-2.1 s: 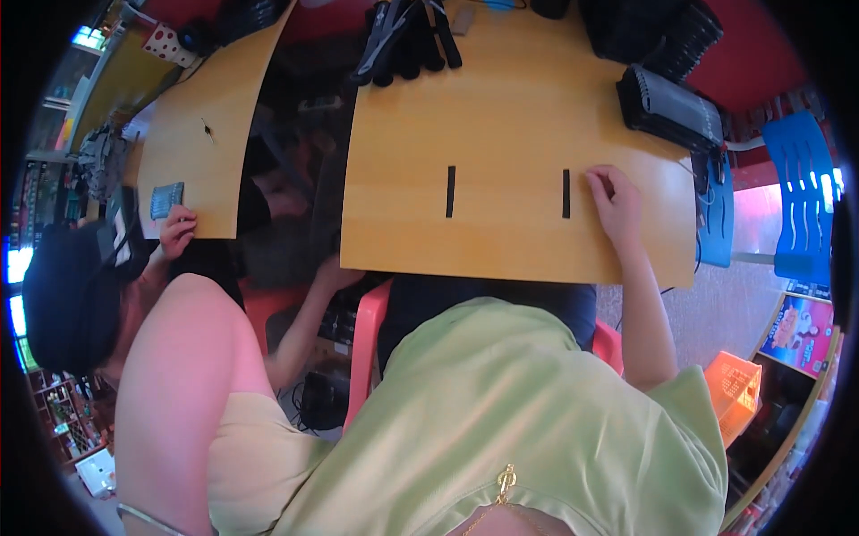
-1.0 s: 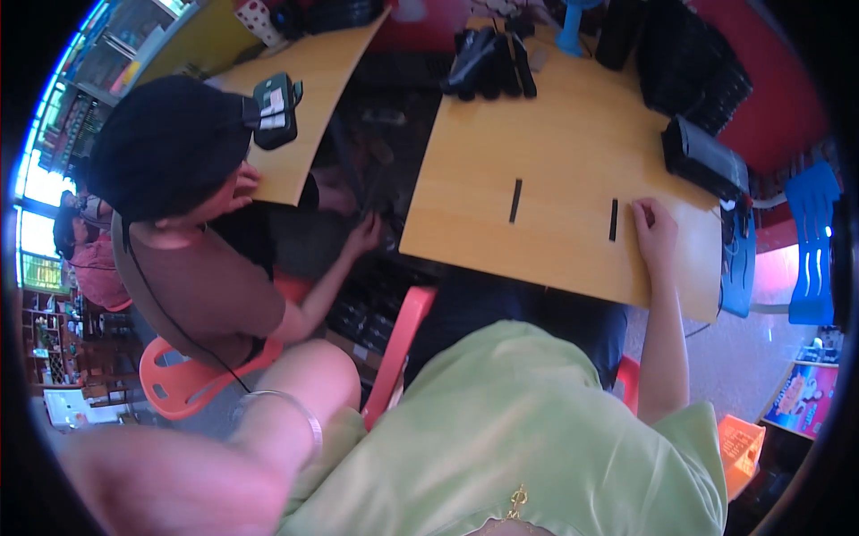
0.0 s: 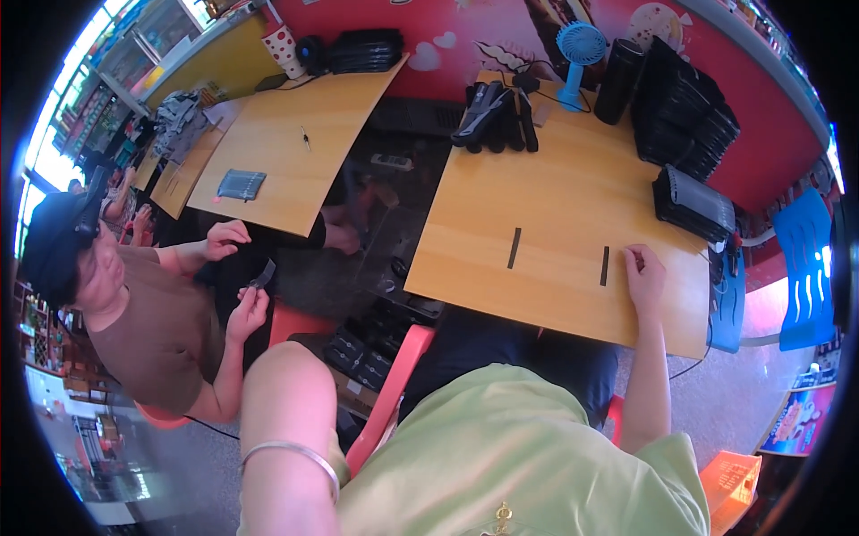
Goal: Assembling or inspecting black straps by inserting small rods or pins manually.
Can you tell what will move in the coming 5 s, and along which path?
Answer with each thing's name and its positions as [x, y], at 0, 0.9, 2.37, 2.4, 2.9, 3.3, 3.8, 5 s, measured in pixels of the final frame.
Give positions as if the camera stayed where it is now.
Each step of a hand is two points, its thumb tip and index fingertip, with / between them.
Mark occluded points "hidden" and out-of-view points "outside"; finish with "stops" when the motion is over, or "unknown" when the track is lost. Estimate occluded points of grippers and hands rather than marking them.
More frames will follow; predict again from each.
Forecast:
left hand: [344, 535]/[326, 535] [508, 176]/[499, 166] [491, 180]/[490, 186] [491, 180]/[490, 185] [477, 176]/[477, 174] [465, 131]/[443, 116] [484, 132]/[459, 106] [480, 134]/[473, 119]

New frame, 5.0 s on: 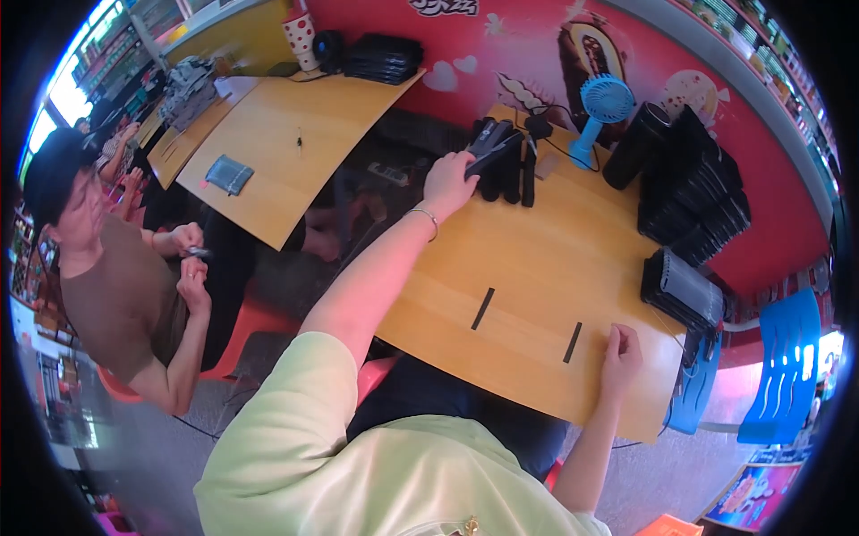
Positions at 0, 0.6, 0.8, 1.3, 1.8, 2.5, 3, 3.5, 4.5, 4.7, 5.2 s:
left hand: [480, 176]/[475, 159] [488, 173]/[483, 154] [493, 174]/[485, 156] [492, 175]/[487, 159] [487, 173]/[485, 158] [484, 171]/[484, 159] [484, 172]/[485, 159] [485, 173]/[485, 159] [508, 182]/[490, 165] stops

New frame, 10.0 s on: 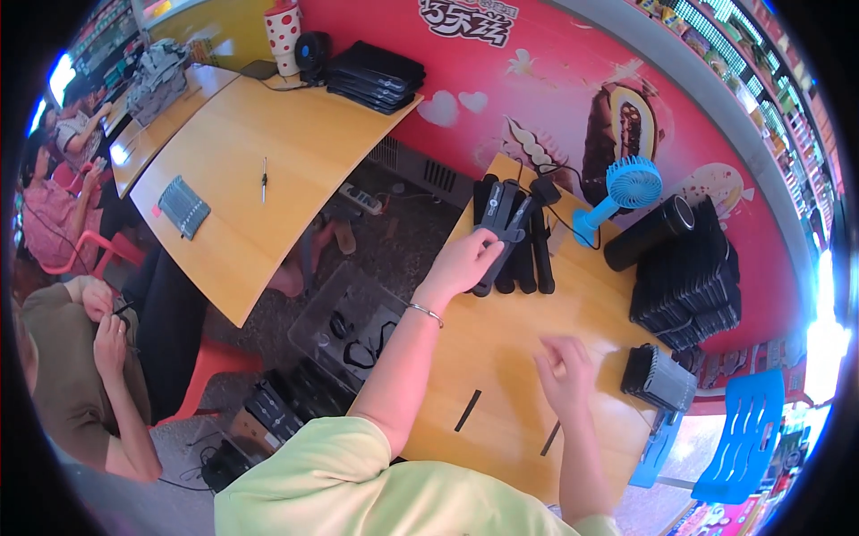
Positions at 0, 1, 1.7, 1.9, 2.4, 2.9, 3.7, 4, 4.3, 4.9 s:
stack of black straps with grey logo top: [507, 240] [510, 246] [518, 231] [516, 234] [513, 245] [517, 239] [526, 236] [523, 234] [523, 236] [517, 242]
stack of black straps with grey wrap tie: [491, 224] [495, 225] [499, 205] [497, 207] [500, 209] [500, 209] [506, 207] [503, 208] [502, 209] [486, 225]
left hand: [502, 252]/[492, 244] [494, 253]/[501, 236] [523, 240]/[522, 224] [524, 235]/[517, 227] [517, 221]/[509, 222] [522, 229]/[514, 232] [523, 222]/[514, 225] [518, 220]/[512, 224] [517, 215]/[514, 221] [482, 200]/[483, 214]
right hand: [542, 354]/[550, 341] [527, 254]/[527, 230] [533, 223]/[530, 217] [529, 222]/[526, 217] [511, 235]/[530, 219] [498, 247]/[535, 216] [507, 239]/[535, 204] [511, 233]/[541, 198] [513, 236]/[539, 196] [503, 240]/[517, 219]

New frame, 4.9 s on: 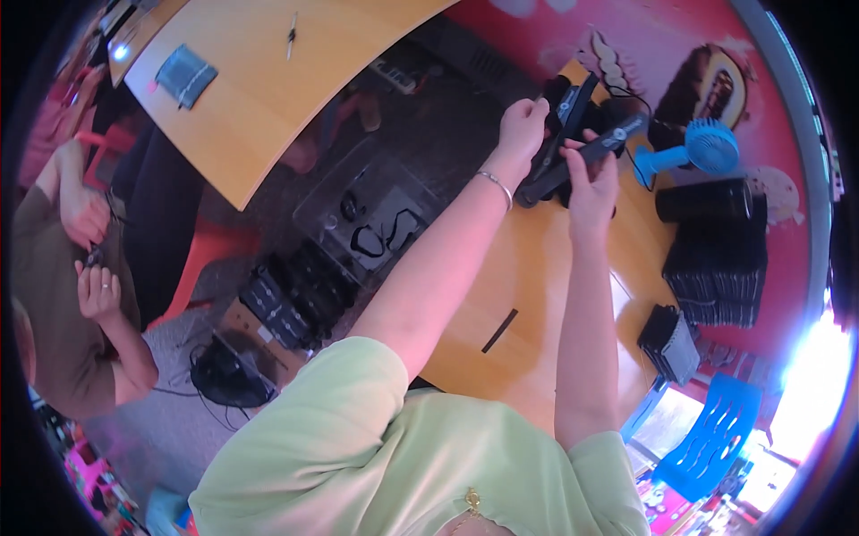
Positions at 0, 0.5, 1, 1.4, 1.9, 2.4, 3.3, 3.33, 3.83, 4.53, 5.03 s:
stack of black straps with grey logo top: [585, 157] [589, 172] [609, 278] [590, 355] [496, 323] [492, 320] [467, 348] [467, 348] [464, 352] [441, 437] [452, 421]
stack of black straps with grey wrap tie: [553, 127] [570, 133] [566, 145] [561, 141] stops
thin wooden toothpick: hidden hidden hidden hidden hidden [607, 357] [533, 395] [533, 395] [532, 396] [530, 387] [534, 386]
left hand: [554, 100]/[552, 115] [587, 156]/[567, 132] [573, 134]/[564, 124] [550, 365]/[565, 333] [474, 336]/[502, 346] [488, 347]/[515, 331] [522, 389]/[538, 356] [522, 390]/[537, 357] [523, 394]/[536, 360] [523, 406]/[534, 406] [529, 396]/[545, 393]
right hand: [573, 149]/[592, 132] [568, 169]/[582, 153] [578, 279]/[607, 251] [577, 357]/[596, 333] [635, 367]/[645, 361] [615, 373]/[620, 365] [535, 416]/[548, 405] [535, 416]/[548, 405] [535, 417]/[547, 405] [537, 407]/[538, 390] [537, 400]/[539, 380]

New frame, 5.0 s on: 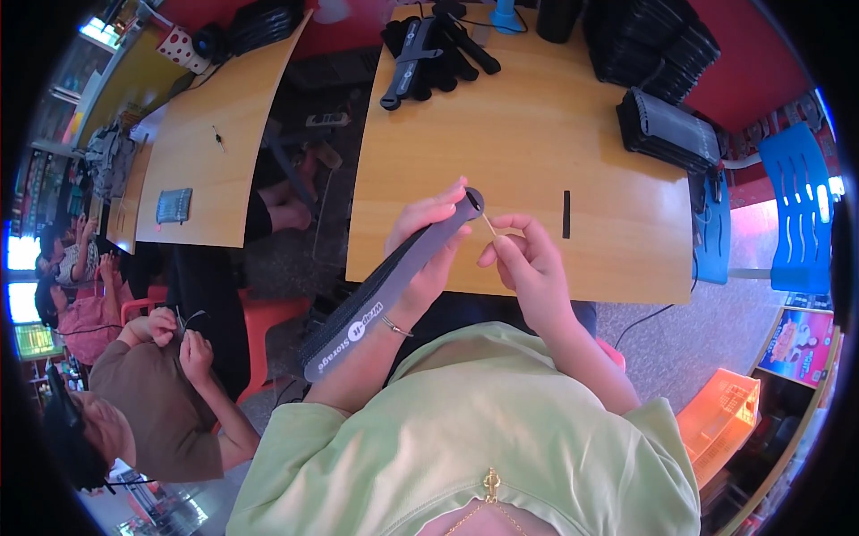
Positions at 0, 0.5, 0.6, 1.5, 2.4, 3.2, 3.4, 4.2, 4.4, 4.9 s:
stack of black straps with grey logo top: [396, 279] [396, 227] [395, 190] [467, 120] [476, 145] [496, 188] [502, 218] [492, 170] [494, 197] [393, 193]
thin wooden toothpick: [490, 225] [498, 207] [491, 205] [494, 206] [526, 206] hidden hidden hidden hidden hidden
single black strap: hidden hidden hidden hidden hidden [503, 227] [526, 219] [524, 206] [543, 181] [585, 109]
left hand: [473, 228]/[459, 204] [495, 225]/[474, 191] [486, 213]/[466, 180] [500, 218]/[498, 177] [494, 227]/[505, 203] [486, 222]/[509, 227] [480, 261]/[502, 263] [477, 194]/[502, 208] [461, 218]/[482, 234] [372, 219]/[397, 232]
right hand: [503, 237]/[495, 219] [515, 222]/[521, 198] [514, 218]/[517, 199] [519, 216]/[517, 209] [506, 220]/[506, 219] [521, 212]/[523, 212] [555, 189]/[555, 189] [514, 204]/[513, 189] [551, 174]/[552, 168] [624, 126]/[622, 118]

